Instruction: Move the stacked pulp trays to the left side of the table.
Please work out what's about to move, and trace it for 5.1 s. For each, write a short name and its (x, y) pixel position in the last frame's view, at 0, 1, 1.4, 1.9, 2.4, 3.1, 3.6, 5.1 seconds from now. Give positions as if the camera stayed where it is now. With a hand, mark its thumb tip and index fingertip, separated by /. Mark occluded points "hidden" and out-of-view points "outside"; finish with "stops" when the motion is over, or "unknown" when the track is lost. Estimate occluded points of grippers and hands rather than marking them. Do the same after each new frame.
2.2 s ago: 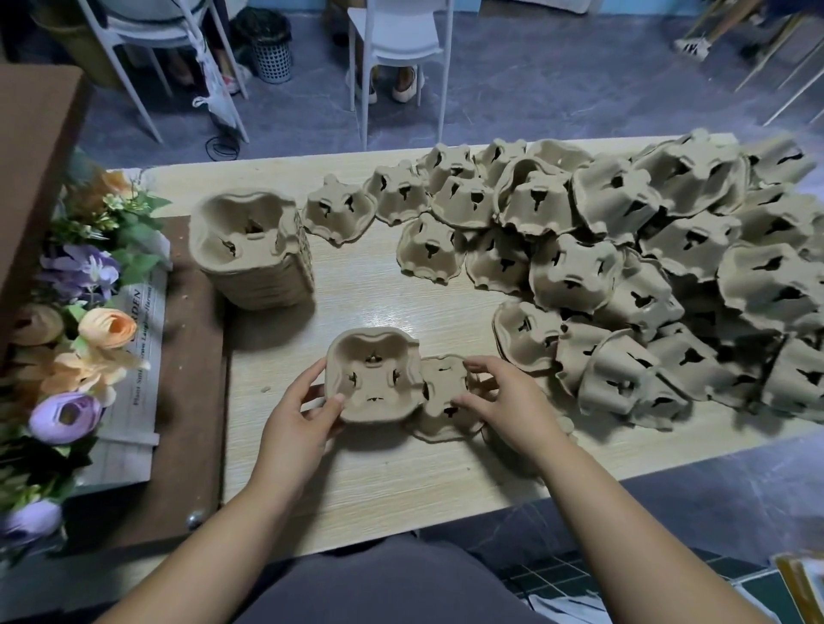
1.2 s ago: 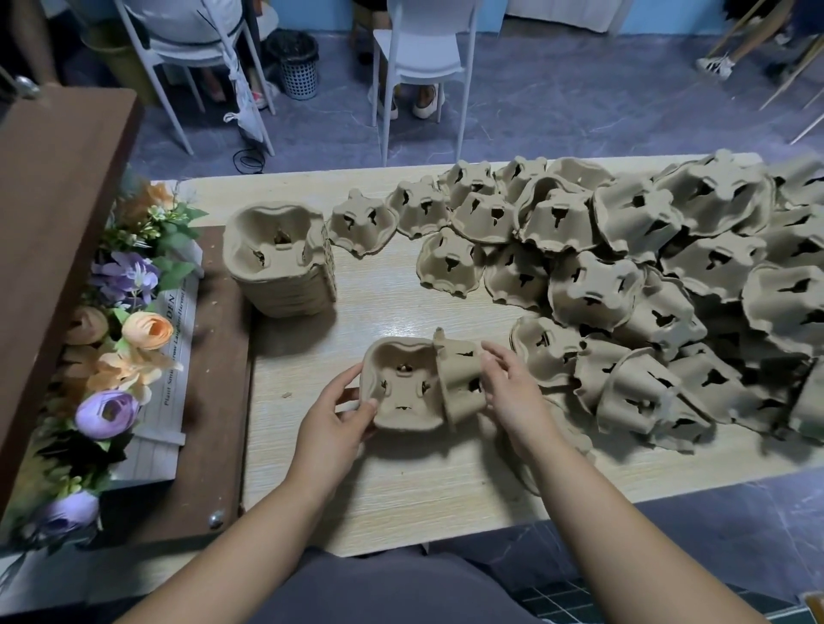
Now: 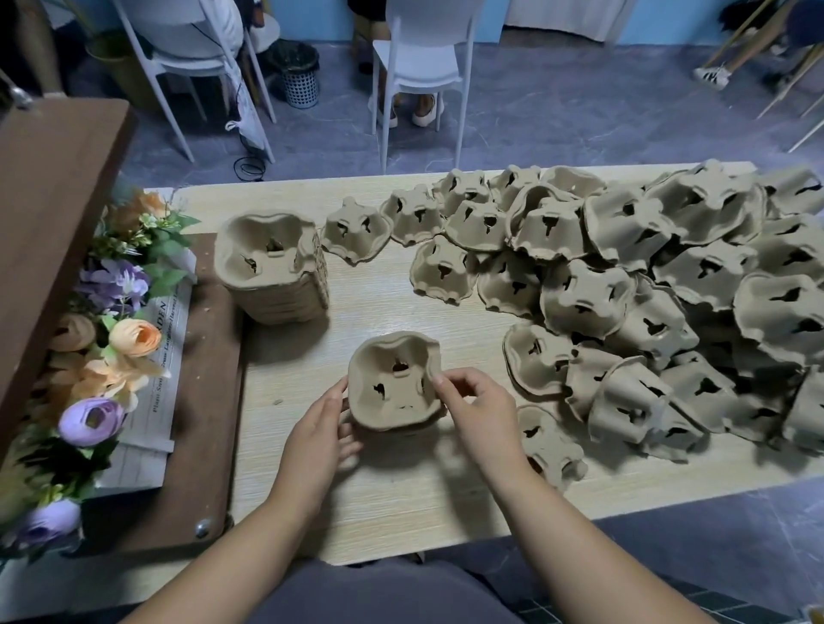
short stack of pulp trays: (393, 394) (414, 395) (409, 391) (411, 392) (410, 393) (411, 397) (426, 388) (473, 391)
brown pulp cup tray: (548, 445) (490, 418) (463, 383) (480, 376) (487, 376) (413, 388) hidden hidden
brown pulp cup tray: (627, 403) (627, 403) (627, 403) (627, 403) (627, 403) (627, 403) (627, 403) (545, 397)
left hand: (340, 389)/(358, 372) (388, 412)/(379, 369) (387, 413)/(376, 374) (383, 413)/(374, 373) (379, 415)/(371, 374) (370, 394)/(376, 370) (394, 402)/(385, 364) (441, 398)/(441, 364)
right hand: (432, 377)/(433, 385) (495, 406)/(518, 374) (433, 429)/(464, 375) (538, 368)/(545, 362) (520, 370)/(522, 362) (441, 353)/(441, 343) (558, 386)/(576, 359) (597, 389)/(586, 395)

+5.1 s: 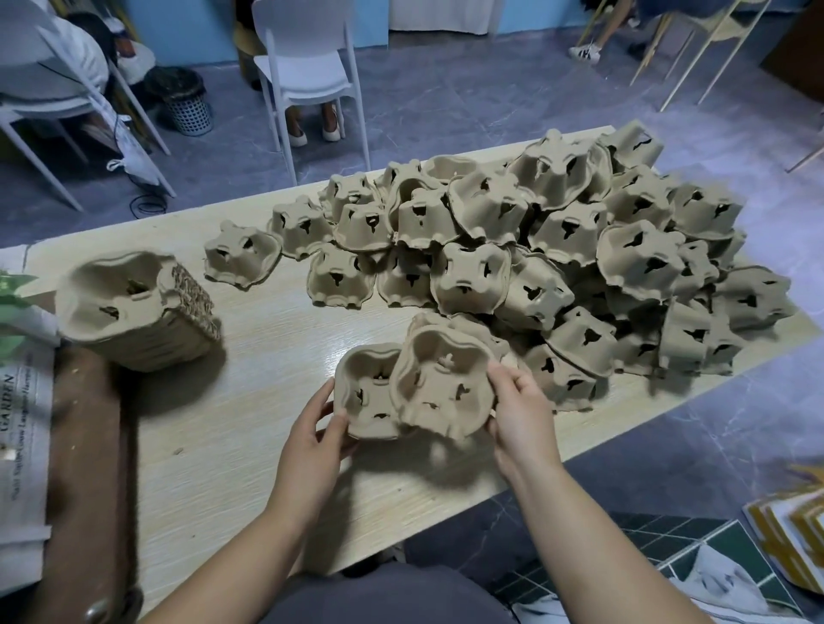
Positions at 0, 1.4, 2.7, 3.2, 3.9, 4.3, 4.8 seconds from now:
short stack of pulp trays: (373, 391) (380, 398) (394, 386) (401, 386) (419, 391) (408, 390) (405, 390)
brown pulp cup tray: (444, 381) (381, 394) hidden hidden hidden hidden hidden
brown pulp cup tray: (478, 350) (478, 350) (471, 362) (497, 365) (497, 395) (517, 406) (422, 379)
left hand: (341, 406)/(337, 372) (342, 403)/(340, 378) (353, 397)/(354, 373) (361, 396)/(362, 371) (377, 395)/(381, 368) (368, 402)/(368, 376) (344, 382)/(366, 368)
right hand: (486, 362)/(478, 370) (401, 360)/(389, 338) (467, 367)/(493, 327) (476, 350)/(500, 320) (466, 360)/(501, 335) (544, 366)/(539, 373) (454, 334)/(451, 332)

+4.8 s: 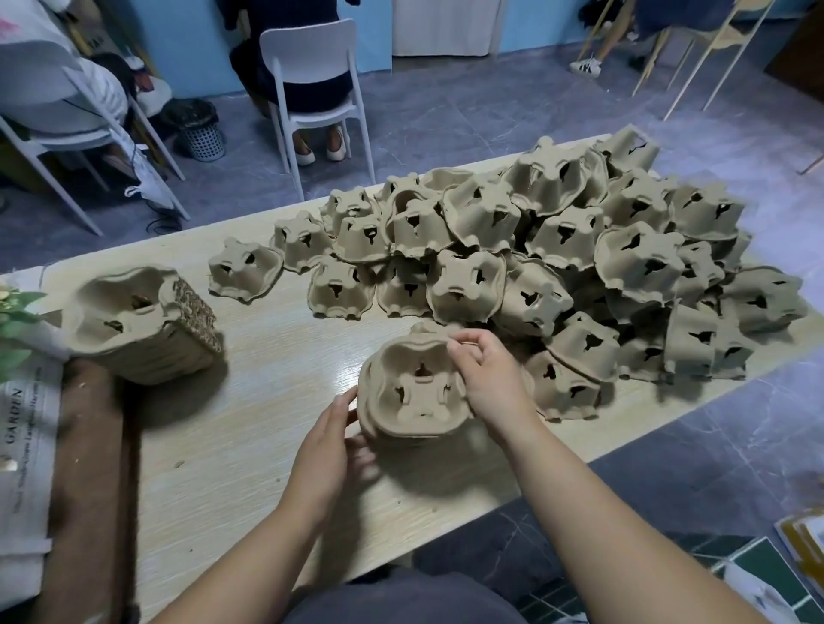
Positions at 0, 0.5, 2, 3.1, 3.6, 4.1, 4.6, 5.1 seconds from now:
short stack of pulp trays: (402, 399) (404, 397) (361, 406) (349, 408) (350, 407) (344, 419) (334, 431) (334, 431)
brown pulp cup tray: (431, 332) (431, 332) (410, 394) (418, 386) (435, 307) (328, 333) (330, 335) (362, 322)
brown pulp cup tray: hidden hidden hidden hidden (444, 333) (372, 370) (361, 376) (385, 360)
left hand: (339, 391)/(363, 378) (370, 407)/(367, 385) (330, 419)/(325, 397) (319, 419)/(317, 399) (321, 417)/(318, 395) (317, 416)/(319, 394) (343, 381)/(340, 380) (323, 368)/(339, 363)
right hand: (449, 341)/(446, 339) (436, 372)/(431, 349) (449, 366)/(460, 357) (485, 353)/(478, 341) (500, 278)/(497, 266) (430, 331)/(425, 327) (436, 350)/(434, 349) (460, 341)/(456, 343)

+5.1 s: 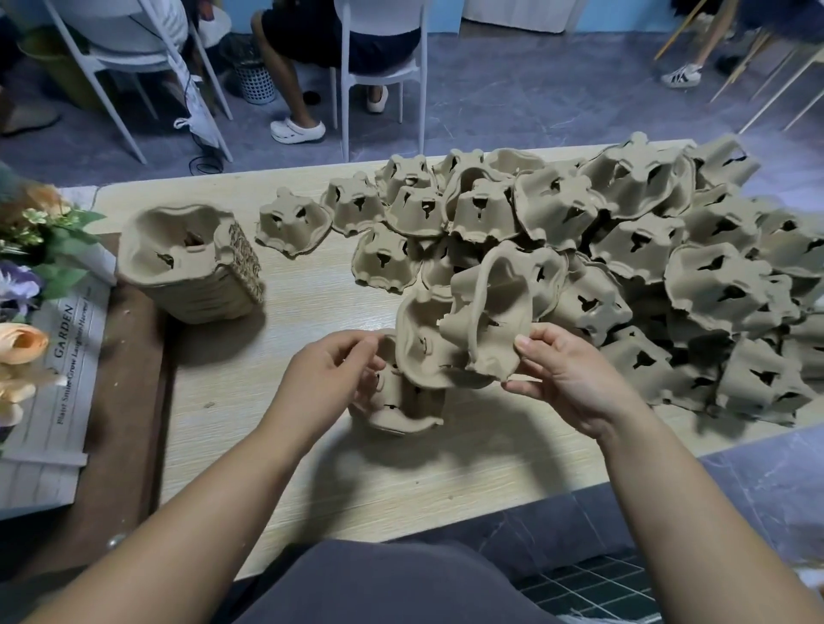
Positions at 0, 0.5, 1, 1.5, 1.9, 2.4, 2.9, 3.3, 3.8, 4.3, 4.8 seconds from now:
short stack of pulp trays: (397, 401) (397, 401) (397, 401) (397, 401) (397, 401) (397, 401) (397, 401) (397, 401) (407, 393) (405, 402) (411, 391)
brown pulp cup tray: (491, 313) (495, 316) (534, 316) (467, 354) (473, 360) (519, 373) (529, 383) (516, 388) (523, 362) (412, 387) hidden
brown pulp cup tray: (431, 341) (428, 344) (405, 324) (310, 308) (351, 354) (409, 364) (394, 386) (401, 387) (406, 386) hidden hidden
left hand: (370, 339)/(388, 337) (384, 356)/(399, 328) (354, 294)/(379, 277) (254, 298)/(278, 273) (299, 323)/(335, 311) (368, 323)/(393, 310) (405, 333)/(419, 331) (376, 353)/(385, 328) (365, 382)/(368, 345) (344, 363)/(371, 353) (375, 389)/(367, 348)
right hand: (513, 336)/(510, 337) (513, 340)/(512, 341) (555, 341)/(556, 338) (493, 361)/(494, 361) (500, 365)/(502, 364) (544, 382)/(544, 380) (562, 387)/(556, 382) (545, 390)/(542, 382) (556, 341)/(544, 328) (421, 339)/(408, 333) (468, 350)/(465, 328)

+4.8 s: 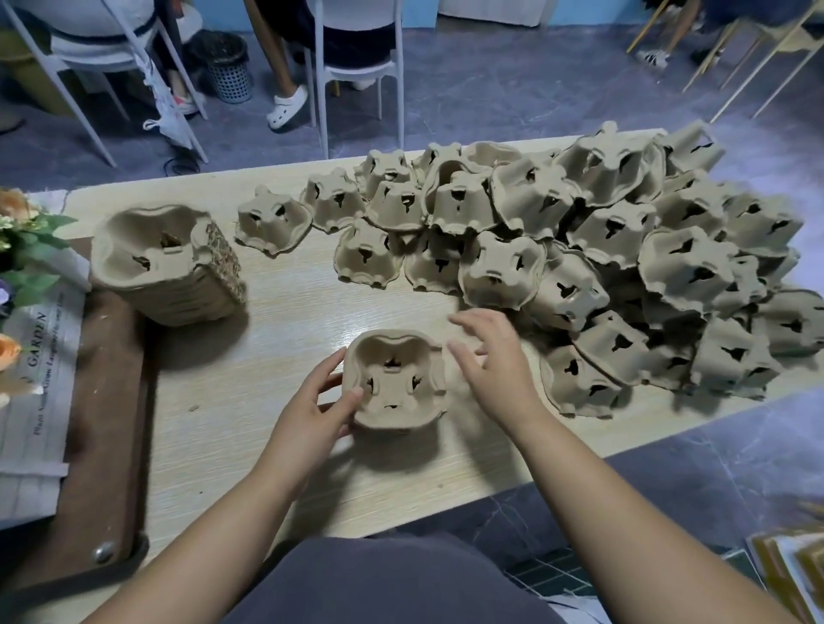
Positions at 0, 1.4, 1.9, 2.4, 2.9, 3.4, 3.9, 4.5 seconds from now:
short stack of pulp trays: (394, 382) (548, 358) (514, 371) (421, 397) (415, 400) (426, 399) (433, 384) (471, 366)
brown pulp cup tray: (614, 347) (637, 323) (587, 336) (492, 407) (495, 379) (414, 371) hidden hidden
left hand: (360, 383)/(350, 343) (445, 367)/(433, 331) (416, 377)/(406, 339) (347, 402)/(341, 366) (355, 394)/(349, 359) (342, 378)/(360, 358) (376, 390)/(365, 357) (400, 375)/(391, 345)
right hand: (450, 340)/(446, 319) (653, 344)/(652, 337) (621, 355)/(626, 360) (540, 401)/(554, 422) (521, 362)/(523, 344) (454, 366)/(458, 355) (516, 335)/(547, 303) (543, 315)/(569, 278)

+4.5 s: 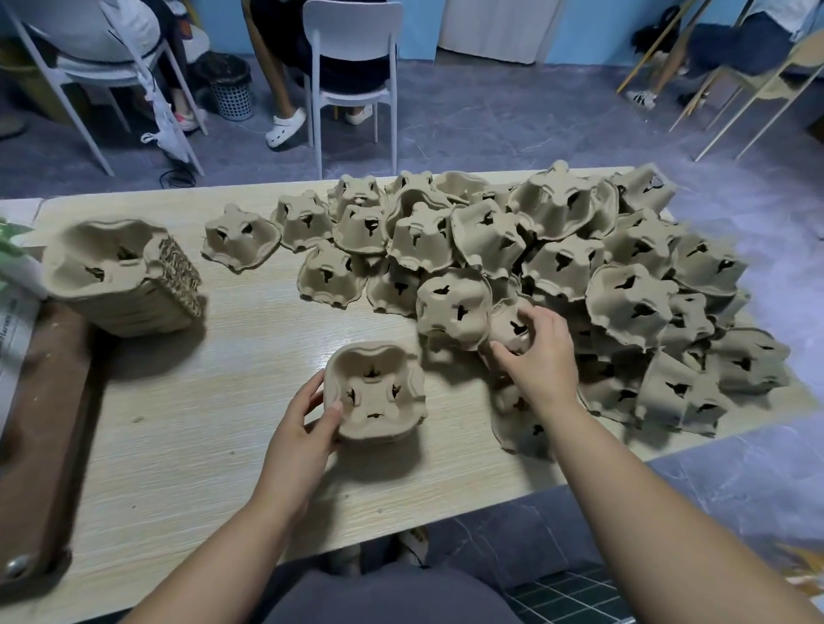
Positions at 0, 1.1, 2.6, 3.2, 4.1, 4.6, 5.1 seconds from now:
short stack of pulp trays: (375, 392) (339, 409) (333, 412) (304, 415) (307, 424) (325, 411) (388, 396)
brown pulp cup tray: (512, 329) (407, 439) (336, 407) hidden hidden hidden hidden
brown pulp cup tray: (453, 309) (453, 309) (394, 337) (408, 340) (316, 399) hidden hidden
left hand: (340, 396)/(331, 366) (301, 420)/(293, 386) (291, 423)/(287, 388) (257, 421)/(258, 391) (225, 407)/(266, 395) (287, 427)/(278, 391) (352, 405)/(344, 372)
right hand: (493, 342)/(520, 307) (395, 411)/(401, 392) (388, 366)/(403, 352) (435, 365)/(449, 352) (347, 406)/(354, 416) (453, 411)/(470, 386) (511, 412)/(541, 381)

